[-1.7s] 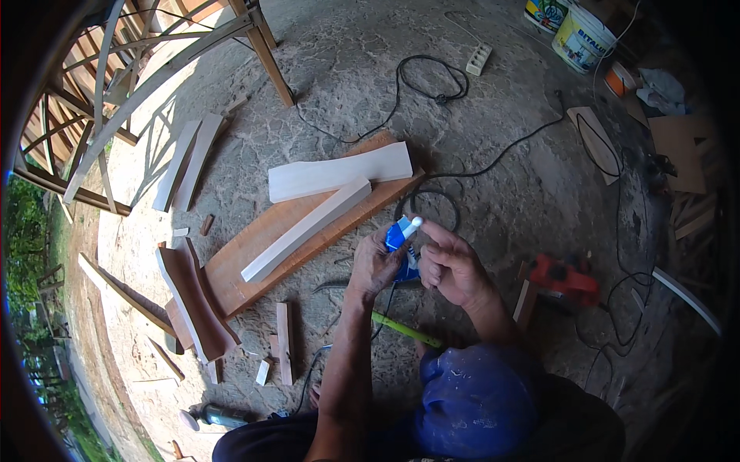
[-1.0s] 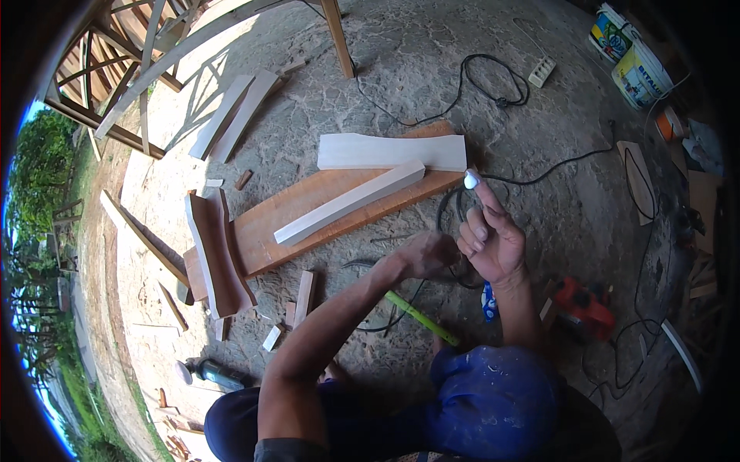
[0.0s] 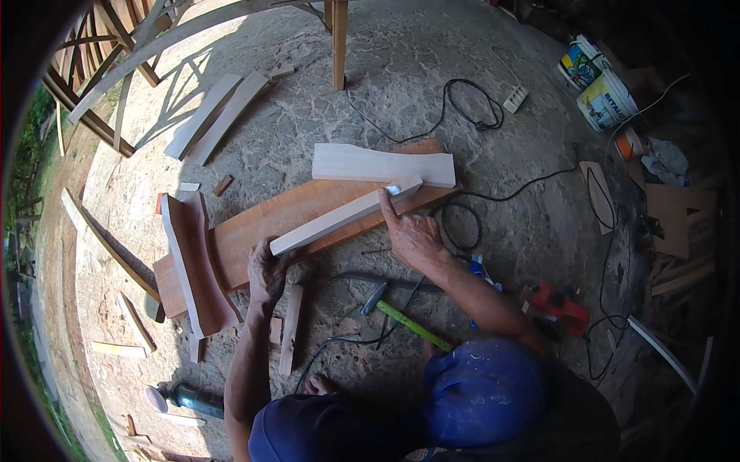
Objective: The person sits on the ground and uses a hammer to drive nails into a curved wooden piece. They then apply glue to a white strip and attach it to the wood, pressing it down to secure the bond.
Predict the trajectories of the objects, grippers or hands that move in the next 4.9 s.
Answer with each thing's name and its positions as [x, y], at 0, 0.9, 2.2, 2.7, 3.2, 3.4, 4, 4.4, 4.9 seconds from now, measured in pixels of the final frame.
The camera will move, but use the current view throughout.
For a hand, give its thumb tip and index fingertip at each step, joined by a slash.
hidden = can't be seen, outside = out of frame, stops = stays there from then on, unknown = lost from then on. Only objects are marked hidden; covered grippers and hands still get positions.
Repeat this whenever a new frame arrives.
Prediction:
right hand: [399, 233]/[388, 188] [439, 207]/[422, 164] [366, 248]/[351, 206] [357, 262]/[341, 214] [344, 258]/[328, 216] [327, 265]/[309, 222] [327, 267]/[321, 218] [309, 275]/[295, 230] [320, 276]/[307, 230]

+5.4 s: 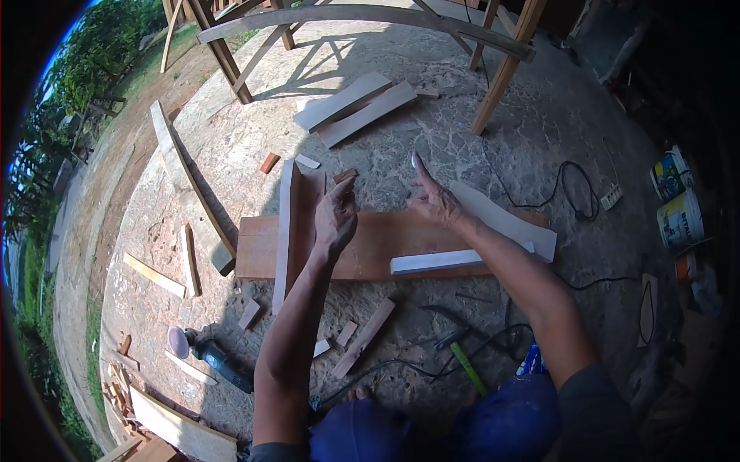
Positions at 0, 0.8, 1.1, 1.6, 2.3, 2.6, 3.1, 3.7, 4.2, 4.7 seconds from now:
pale curved wooden strip: [367, 113] [378, 115] [363, 132] [423, 165] [473, 282] [469, 288] [465, 291] [459, 288] [470, 293] [460, 298]
left hand: [351, 195]/[352, 180] [341, 139]/[339, 125] [349, 154]/[341, 150] [396, 185]/[402, 177] [442, 308]/[445, 281] [437, 314]/[442, 284] [431, 317]/[435, 289] [425, 314]/[433, 293] [429, 320]/[432, 289] [428, 319]/[432, 296]
right hand: [409, 205]/[416, 156] [391, 222]/[399, 176] [390, 218]/[400, 169] [466, 203]/[483, 125] [519, 229]/[537, 165] [531, 241]/[506, 215] [546, 218]/[519, 184] [511, 254]/[504, 207] [543, 228]/[524, 195] [526, 247]/[519, 199]

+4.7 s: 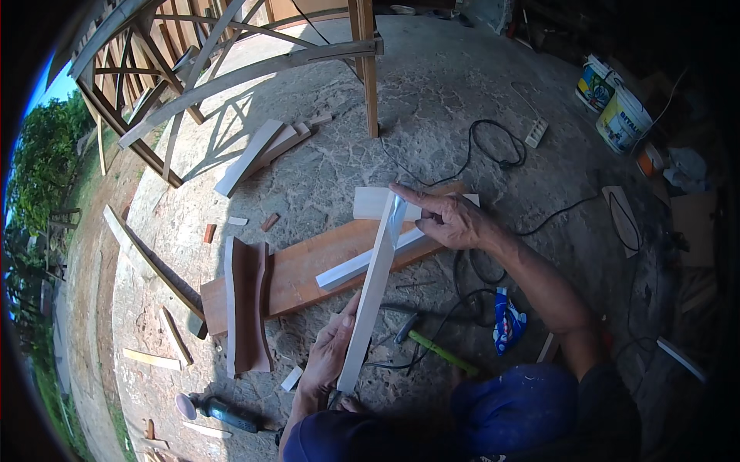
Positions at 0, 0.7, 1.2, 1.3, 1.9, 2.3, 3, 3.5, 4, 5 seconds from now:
pale curved wooden strip: [372, 289] [365, 274] [361, 261] [357, 263] [361, 265] [361, 264] [347, 242] [331, 240] [337, 251] [215, 266]
left hand: [351, 317]/[357, 296] [345, 300]/[353, 279] [338, 289]/[349, 270] [334, 289]/[343, 269] [340, 292]/[349, 271] [341, 286]/[351, 266] [325, 262]/[334, 245] [314, 259]/[322, 241] [319, 273]/[340, 282] [208, 291]/[229, 281]
right hand: [425, 220]/[393, 182] [398, 270]/[364, 241] [387, 302]/[343, 273] [392, 316]/[345, 301] [398, 261]/[360, 234] [402, 262]/[360, 240] [382, 318]/[337, 297] [382, 341]/[336, 336] [362, 292]/[320, 291] [419, 246]/[393, 216]

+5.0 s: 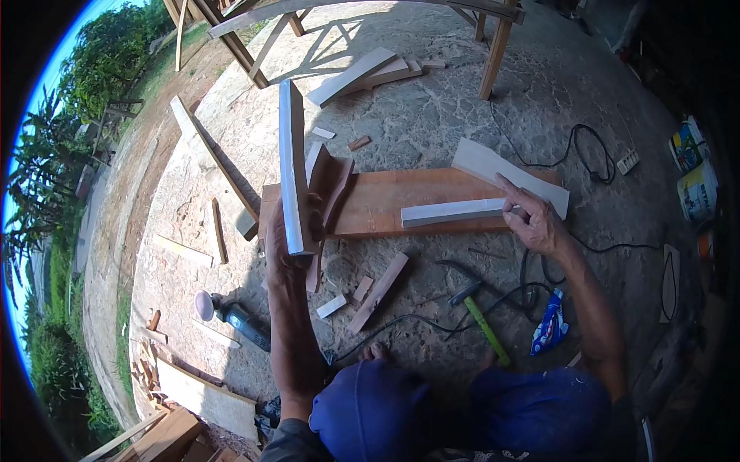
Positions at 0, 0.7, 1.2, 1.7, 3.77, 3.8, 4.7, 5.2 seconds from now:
pale curved wooden piece: [467, 211] [467, 211] [467, 211] [474, 208] [469, 206] [469, 206] [465, 205] [456, 191]
pale curved wooden piece: [511, 177] [509, 178] [501, 177] [534, 165] [529, 156] [530, 157] [526, 162] [541, 141]
pale curved wooden strip: [295, 167] [266, 201] stops
left hand: [281, 190]/[307, 187] [254, 217]/[256, 210] [340, 221]/[339, 192] [399, 227]/[399, 211] [422, 251]/[423, 238] [426, 251]/[427, 238] [400, 223]/[393, 196] [388, 186]/[392, 179]
right hand: [513, 215]/[500, 176] [557, 210]/[555, 167] [543, 215]/[536, 164] [569, 198]/[566, 154] [574, 183]/[535, 175] [573, 184]/[534, 176] [571, 188]/[532, 182] [565, 211]/[554, 164]

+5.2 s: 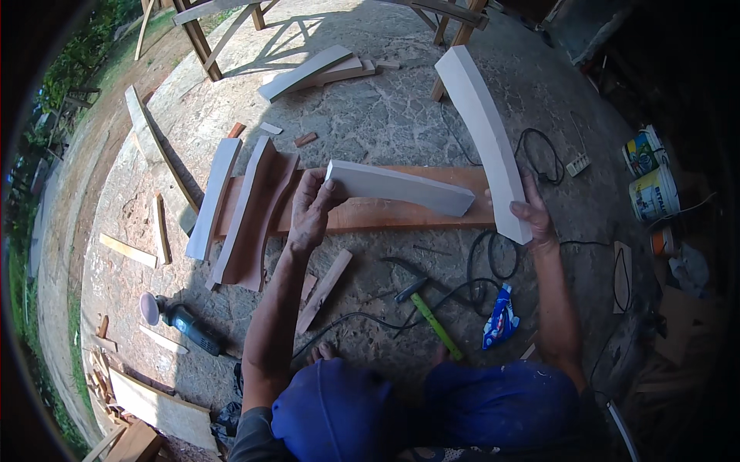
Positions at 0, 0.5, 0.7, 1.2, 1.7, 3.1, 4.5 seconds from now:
pale curved wooden piece: [401, 187] [384, 224] [390, 227] [394, 233] [386, 251] [404, 176] [396, 194]
pale curved wooden piece: [491, 141] [438, 183] [425, 205] [424, 209] [418, 216] [444, 139] [399, 175]
left hand: [332, 181]/[336, 174] [326, 124]/[337, 122] [336, 123]/[348, 127] [372, 140]/[370, 138] [356, 147]/[362, 158] [330, 165]/[338, 155] [328, 180]/[326, 186]
right hand: [513, 208]/[503, 163] [464, 239]/[457, 196] [454, 253]/[440, 214] [445, 258]/[436, 218] [448, 252]/[425, 234] [489, 194]/[487, 146] [441, 196]/[421, 167]

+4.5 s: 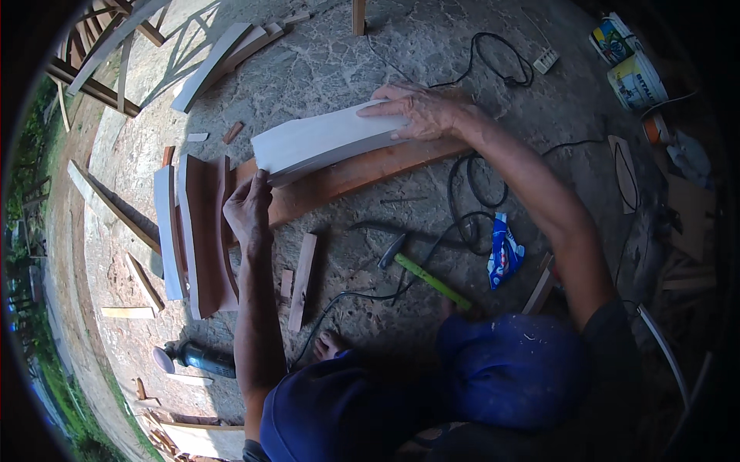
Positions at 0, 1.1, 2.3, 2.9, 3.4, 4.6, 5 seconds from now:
pale curved wooden piece: [335, 134] [342, 128] [356, 113] [341, 128] [344, 129] [343, 131] [360, 121]
left hand: [261, 171]/[264, 175] [255, 170]/[261, 180] [245, 359]/[244, 353] [280, 379]/[277, 376] [241, 352]/[242, 348] [405, 110]/[404, 111] [332, 151]/[340, 142]
right hand: [393, 139]/[358, 115] [425, 125]/[420, 108] [451, 112]/[441, 99] [435, 123]/[426, 107] [426, 127]/[419, 112] [435, 129]/[427, 114] [439, 123]/[430, 106]

